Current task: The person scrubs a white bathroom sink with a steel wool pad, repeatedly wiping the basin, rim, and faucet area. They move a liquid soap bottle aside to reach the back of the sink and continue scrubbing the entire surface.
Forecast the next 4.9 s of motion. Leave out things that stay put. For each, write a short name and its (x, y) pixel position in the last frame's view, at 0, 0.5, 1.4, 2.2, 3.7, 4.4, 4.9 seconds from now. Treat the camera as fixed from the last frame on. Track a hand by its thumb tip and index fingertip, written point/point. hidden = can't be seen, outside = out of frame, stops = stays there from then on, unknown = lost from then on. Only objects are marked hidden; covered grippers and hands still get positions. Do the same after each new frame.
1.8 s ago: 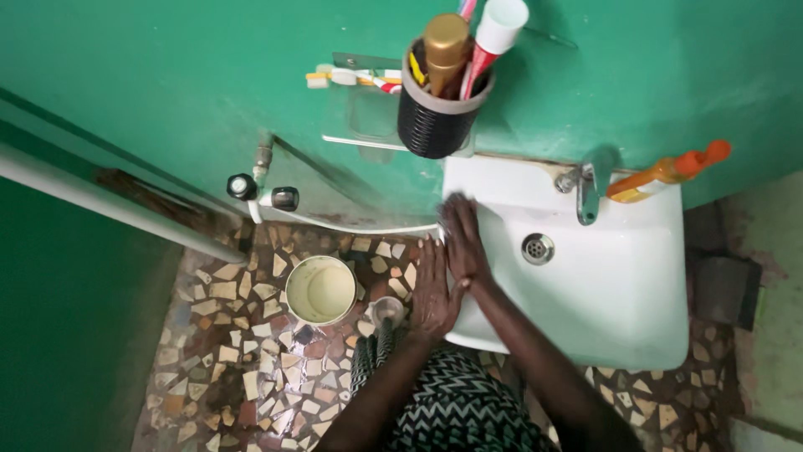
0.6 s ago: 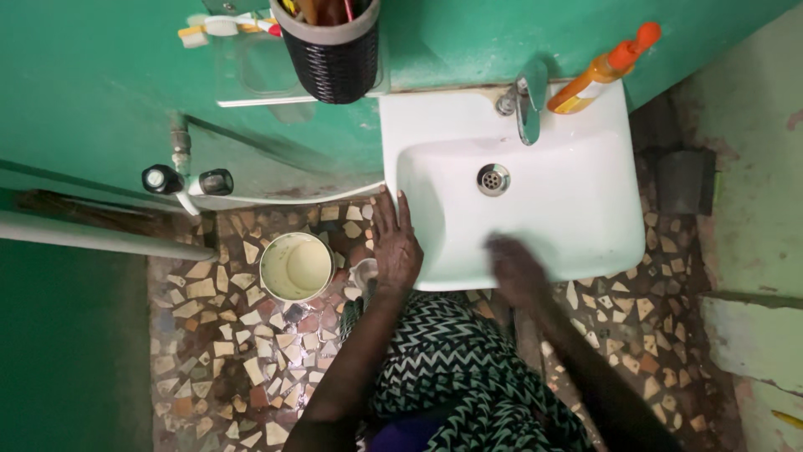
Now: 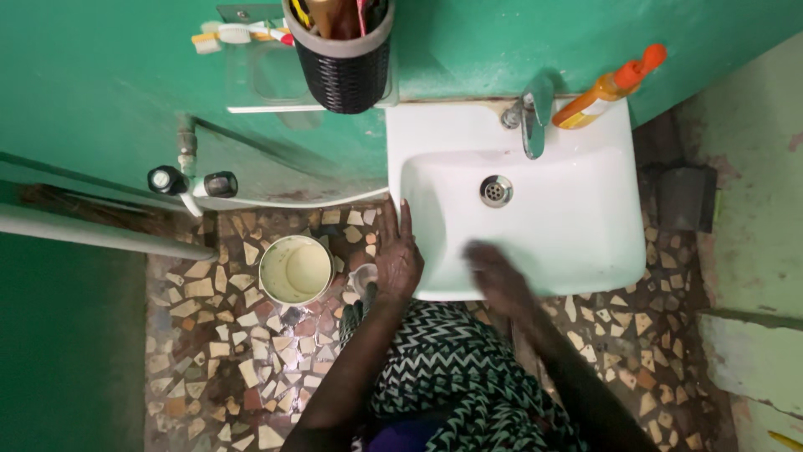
steel wool pad: (476, 252) (532, 176) (444, 258) (577, 204) (377, 134) (364, 187) (456, 256)
left hand: (408, 240)/(400, 201) (411, 239)/(402, 199) (412, 237)/(405, 197) (415, 235)/(407, 194) (405, 232)/(382, 194) (393, 226)/(350, 205) (411, 229)/(383, 199)
right hand: (492, 275)/(494, 250) (508, 198)/(529, 165) (453, 281)/(446, 258) (568, 223)/(580, 194) (397, 157)/(382, 133) (378, 209)/(365, 187) (471, 275)/(457, 253)

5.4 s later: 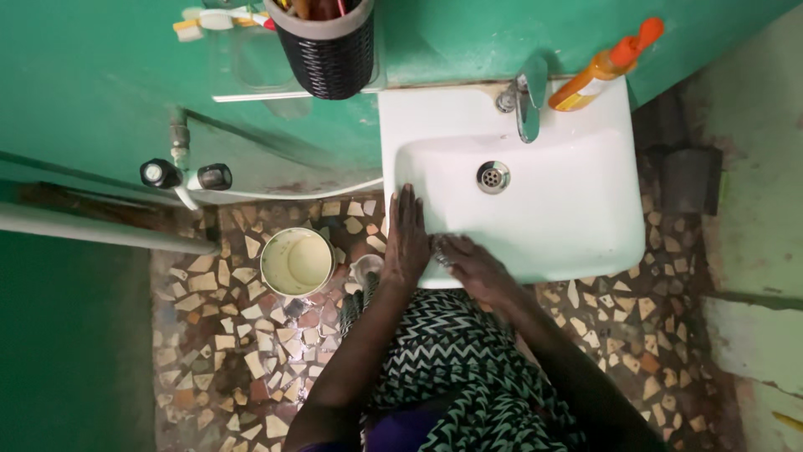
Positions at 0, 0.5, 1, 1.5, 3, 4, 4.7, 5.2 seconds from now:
steel wool pad: (443, 251) (471, 252) (517, 244) (585, 216) (624, 134) (628, 125) (630, 129) (642, 219)
left hand: (430, 233)/(416, 196) (442, 240)/(439, 208) (444, 239)/(442, 208) (449, 237)/(445, 207) (448, 236)/(445, 207) (451, 234)/(449, 204) stops
right hand: (455, 272)/(445, 246) (475, 269)/(465, 254) (520, 255)/(509, 244) (578, 228)/(575, 212) (613, 156)/(632, 127) (617, 144)/(633, 110) (618, 131)/(623, 133) (622, 223)/(636, 216)

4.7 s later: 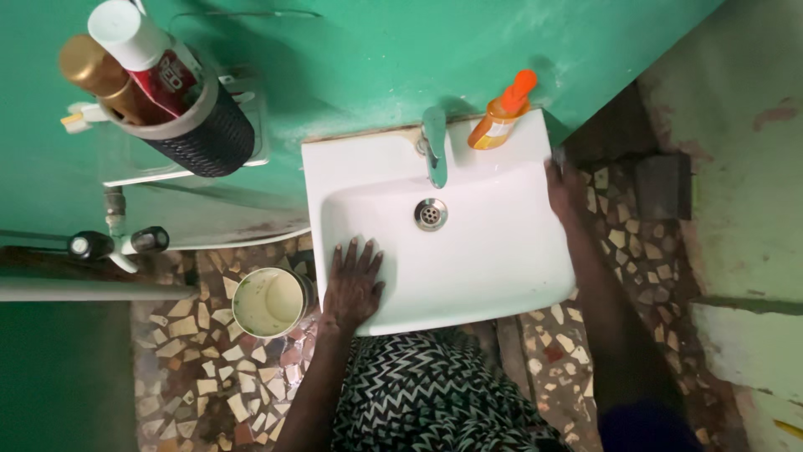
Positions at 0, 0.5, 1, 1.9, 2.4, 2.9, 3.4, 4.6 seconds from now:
steel wool pad: (560, 161) (579, 252) (486, 265) (394, 265) (386, 215) (377, 155) (341, 152) (460, 205)
left hand: (383, 284)/(379, 251) (383, 286)/(380, 254) (387, 292)/(378, 266) (391, 299)/(369, 254) (384, 294)/(368, 256) (368, 295)/(350, 261) (365, 294)/(341, 256) (375, 294)/(357, 259)
right hand: (547, 164)/(555, 164) (559, 257)/(574, 247) (477, 269)/(477, 267) (401, 286)/(390, 273) (397, 296)/(381, 278) (390, 176)/(382, 154) (352, 159)/(343, 145) (460, 226)/(452, 203)

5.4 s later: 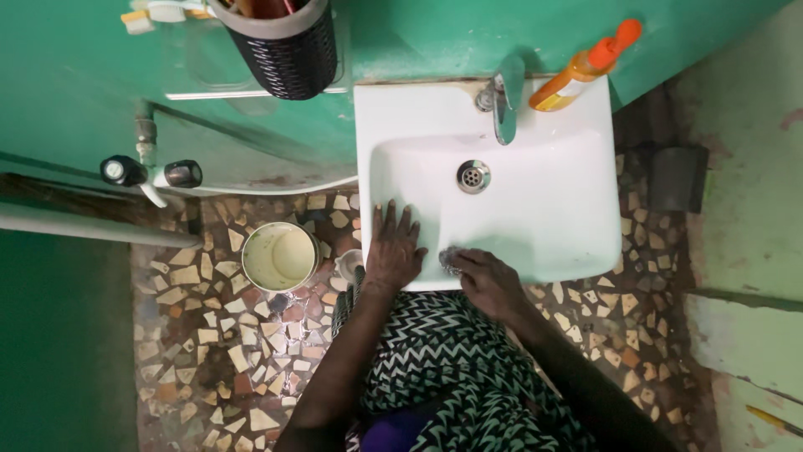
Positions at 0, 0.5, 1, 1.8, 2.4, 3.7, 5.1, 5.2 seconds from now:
steel wool pad: (450, 259) (494, 243) (559, 152) (459, 178) hidden (401, 196) (394, 161) (393, 186)
left hand: (425, 252)/(416, 224) (429, 250)/(420, 223) (430, 253)/(421, 226) (434, 247)/(421, 215) (434, 240)/(415, 212) (426, 236)/(412, 201) (424, 232)/(402, 194) (424, 233)/(402, 194)
right hand: (467, 279)/(450, 263) (513, 263)/(491, 245) (559, 155)/(566, 144) (461, 216)/(463, 187) (421, 272)/(412, 265) (397, 230)/(393, 198) (401, 165)/(399, 158) (399, 190)/(396, 175)

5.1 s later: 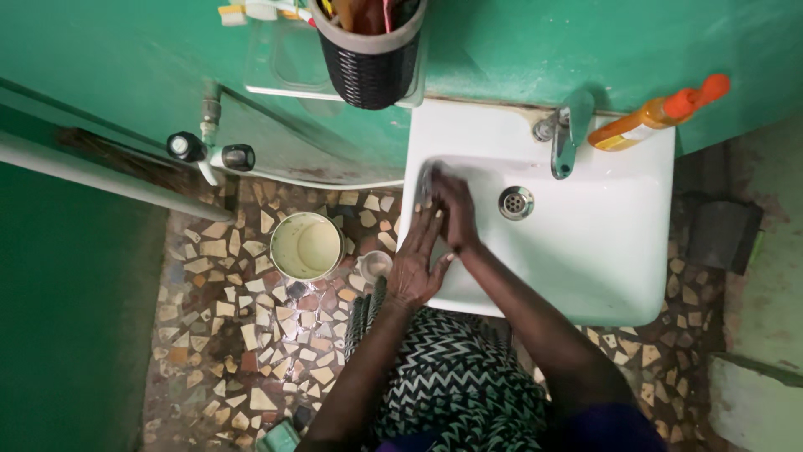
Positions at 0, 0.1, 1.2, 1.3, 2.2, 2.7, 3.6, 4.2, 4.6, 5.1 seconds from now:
steel wool pad: (433, 175) (428, 200) (479, 276) (481, 276) (577, 192) (489, 160) (497, 104) (493, 107) (501, 114) (431, 129)
left hand: (453, 252)/(438, 210) (454, 252)/(437, 210) (453, 264)/(450, 234) (454, 263)/(451, 232) (452, 263)/(451, 230) (442, 239)/(440, 214) (412, 183)/(423, 138) (417, 185)/(422, 138) (415, 184)/(412, 139) (415, 185)/(413, 137)
right hand: (438, 180)/(437, 172) (433, 204)/(432, 189) (480, 297)/(473, 277) (487, 299)/(483, 278) (551, 215)/(575, 190) (492, 191)/(492, 165) (480, 130)/(496, 102) (474, 132)/(488, 105) (492, 141)/(497, 112) (447, 156)/(440, 126)

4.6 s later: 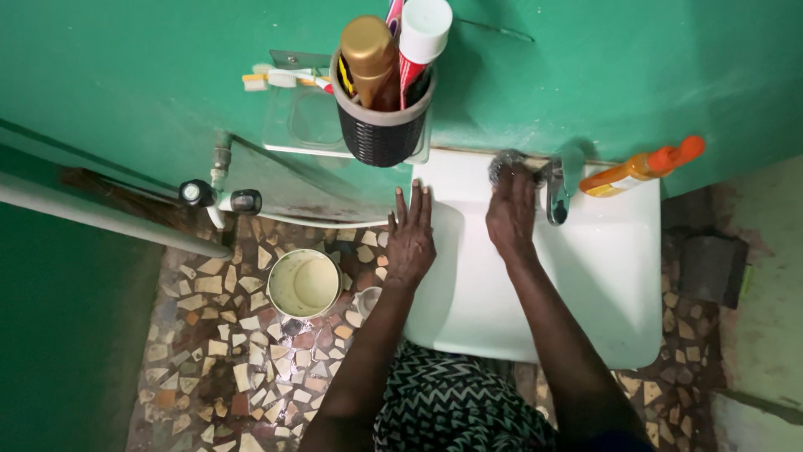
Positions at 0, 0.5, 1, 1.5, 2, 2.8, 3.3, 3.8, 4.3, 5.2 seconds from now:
steel wool pad: (506, 166) (440, 178) (546, 202) (544, 207) (522, 199) (507, 172) (504, 165) (503, 159) (491, 169) (452, 161)
right hand: (497, 189)/(503, 164) (455, 202)/(449, 175) (548, 220)/(556, 200) (544, 225)/(555, 202) (517, 227)/(520, 199) (498, 194)/(508, 172) (499, 191)/(504, 172) (502, 185)/(504, 165) (488, 187)/(489, 164) (447, 188)/(450, 159)

